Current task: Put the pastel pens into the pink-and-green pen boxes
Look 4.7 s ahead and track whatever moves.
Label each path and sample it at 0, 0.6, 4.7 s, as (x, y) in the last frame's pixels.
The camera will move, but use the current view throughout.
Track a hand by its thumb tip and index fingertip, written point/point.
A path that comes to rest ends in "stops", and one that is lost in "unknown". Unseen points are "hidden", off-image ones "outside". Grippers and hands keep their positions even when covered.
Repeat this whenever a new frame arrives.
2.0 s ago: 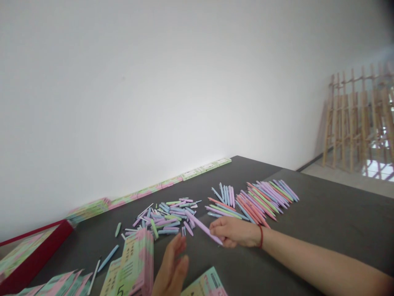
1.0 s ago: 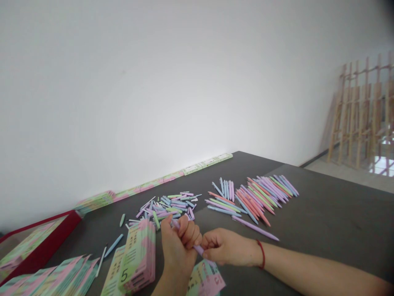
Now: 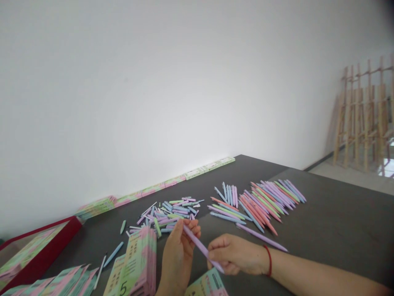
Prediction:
purple pastel pen: (203, 248) (200, 246) (196, 254)
left hand: (186, 223)/(189, 224) (183, 223)/(185, 221) (174, 254)/(180, 238)
right hand: (210, 259)/(210, 267) (208, 253)/(210, 267) (211, 281)/(213, 278)

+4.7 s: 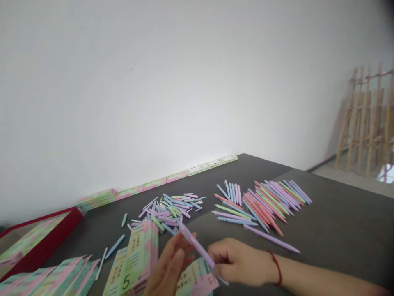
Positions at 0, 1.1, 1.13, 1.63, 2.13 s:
purple pastel pen: (201, 251) (194, 252) (194, 251) (190, 249) (187, 243)
left hand: (179, 251)/(185, 234) (169, 242)/(170, 244) stops
right hand: (216, 279)/(218, 276) (207, 271)/(218, 267) (207, 269)/(218, 267) (206, 254)/(212, 259) (205, 247)/(206, 257)

